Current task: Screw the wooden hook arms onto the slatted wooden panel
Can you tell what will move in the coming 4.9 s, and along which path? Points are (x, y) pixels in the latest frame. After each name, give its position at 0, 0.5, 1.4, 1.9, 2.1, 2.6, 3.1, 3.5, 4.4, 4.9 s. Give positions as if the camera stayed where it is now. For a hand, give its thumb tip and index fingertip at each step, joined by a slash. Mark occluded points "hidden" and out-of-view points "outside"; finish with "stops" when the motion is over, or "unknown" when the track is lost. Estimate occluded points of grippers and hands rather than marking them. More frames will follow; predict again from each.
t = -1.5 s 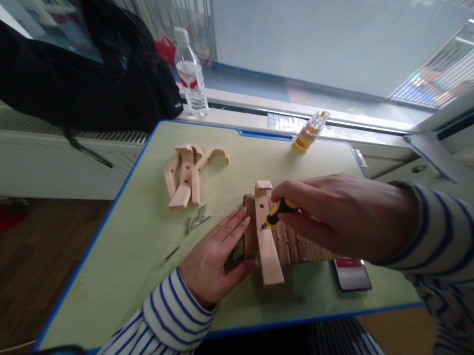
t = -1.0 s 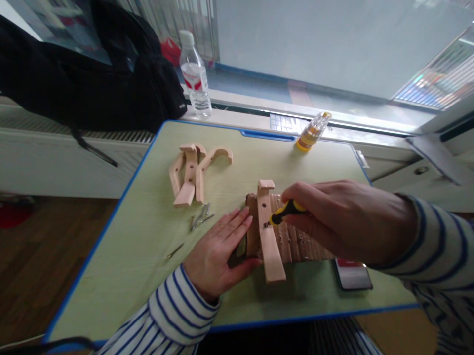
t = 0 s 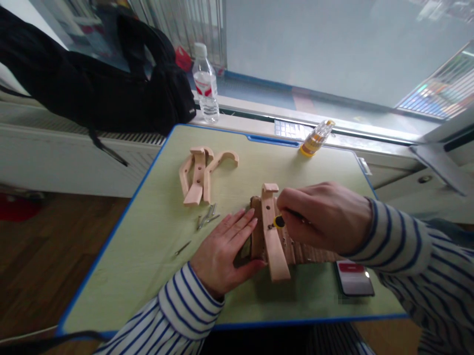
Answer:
yellow and black screwdriver: (281, 220) (276, 220) (280, 212) (282, 207) (284, 207) (280, 215) (280, 215) (281, 209) (279, 216) (286, 213)
right hand: (287, 218)/(288, 219) (280, 208)/(286, 212) (282, 213)/(283, 214) (273, 211)/(283, 211) (275, 212)/(282, 207) (282, 222)/(278, 220) (280, 219)/(280, 217) (278, 205)/(283, 201) (278, 220)/(278, 218) (280, 213)/(283, 207)

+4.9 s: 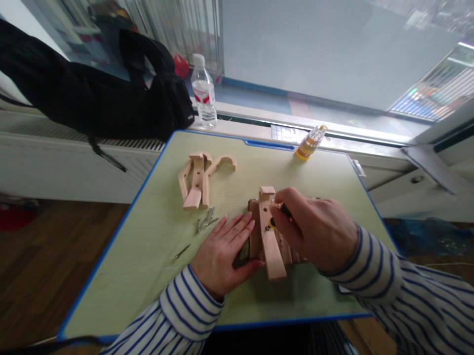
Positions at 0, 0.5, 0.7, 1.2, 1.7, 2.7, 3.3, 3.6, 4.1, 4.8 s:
right hand: (273, 214)/(277, 209) (271, 217)/(272, 212) (269, 221)/(269, 215) (270, 222)/(273, 216) (272, 215)/(274, 212) (269, 226)/(271, 222) (280, 218)/(277, 212) (274, 220)/(270, 215) (274, 223)/(276, 213) (280, 216)/(283, 214)

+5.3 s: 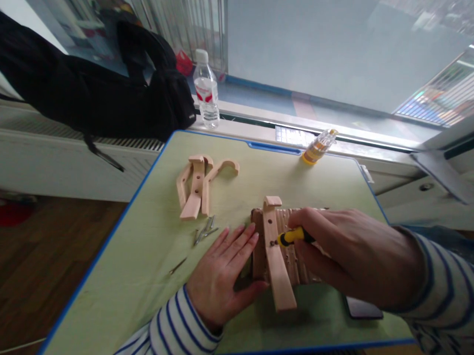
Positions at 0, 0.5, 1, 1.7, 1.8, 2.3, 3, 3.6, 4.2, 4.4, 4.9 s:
yellow and black screwdriver: (295, 235) (287, 231) (288, 231) (284, 228) (280, 230) (283, 230) (286, 235) (281, 235) (289, 234) (287, 233) (287, 238)
right hand: (299, 243)/(295, 241) (292, 239)/(278, 231) (294, 235)/(285, 233) (285, 235)/(278, 230) (284, 236)/(280, 236) (285, 234)/(288, 235) (292, 242)/(290, 239) (280, 242)/(289, 243) (292, 239)/(286, 229) (292, 241)/(289, 235) (288, 251)/(289, 246)

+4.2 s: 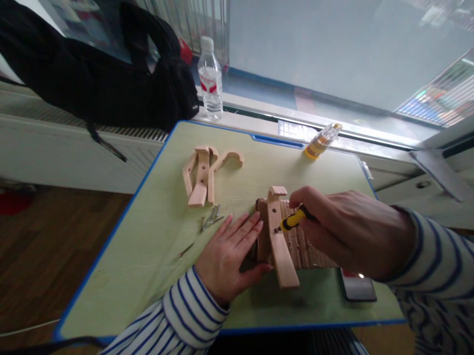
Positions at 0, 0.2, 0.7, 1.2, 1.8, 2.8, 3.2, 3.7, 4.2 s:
right hand: (298, 220)/(292, 213) (299, 222)/(294, 218) (295, 231)/(295, 227) (290, 216)/(300, 214) (300, 232)/(293, 223) (295, 228)/(301, 223) (301, 229)/(296, 221) (295, 231)/(292, 231) (297, 221)/(301, 220)

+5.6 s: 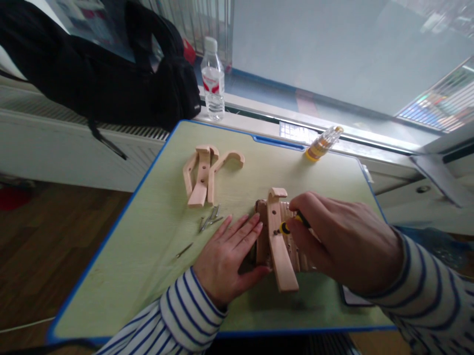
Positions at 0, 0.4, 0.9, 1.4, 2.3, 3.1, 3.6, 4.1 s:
right hand: (294, 223)/(297, 220) (297, 224)/(287, 218) (306, 227)/(293, 222) (293, 227)/(299, 221) (295, 234)/(292, 227) (298, 228)/(302, 220) (302, 232)/(303, 224) (294, 227)/(291, 223)

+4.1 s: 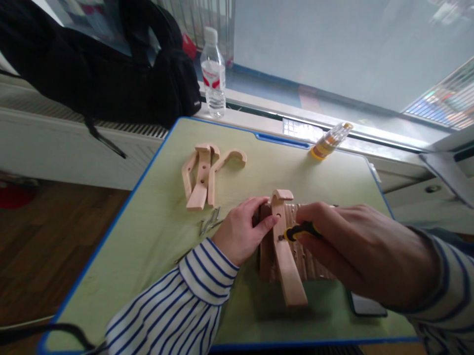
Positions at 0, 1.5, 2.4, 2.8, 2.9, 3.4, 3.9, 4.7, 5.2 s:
yellow and black screwdriver: (298, 230) (309, 229) (310, 229) (309, 231) (308, 229) (305, 232) (311, 235) (307, 238) (307, 237)
left hand: (277, 215)/(272, 201) (269, 222)/(276, 200) (268, 221)/(275, 198) (269, 223)/(276, 201) (269, 224)/(277, 203) (269, 224)/(277, 205) (270, 225)/(278, 205) (269, 226)/(278, 205) (270, 223)/(282, 202)
right hand: (304, 238)/(300, 232) (315, 234)/(312, 230) (314, 234)/(315, 234) (315, 238)/(318, 236) (312, 235)/(315, 233) (310, 234)/(313, 234) (311, 234)/(316, 229) (316, 242)/(310, 237) (313, 240)/(310, 236)

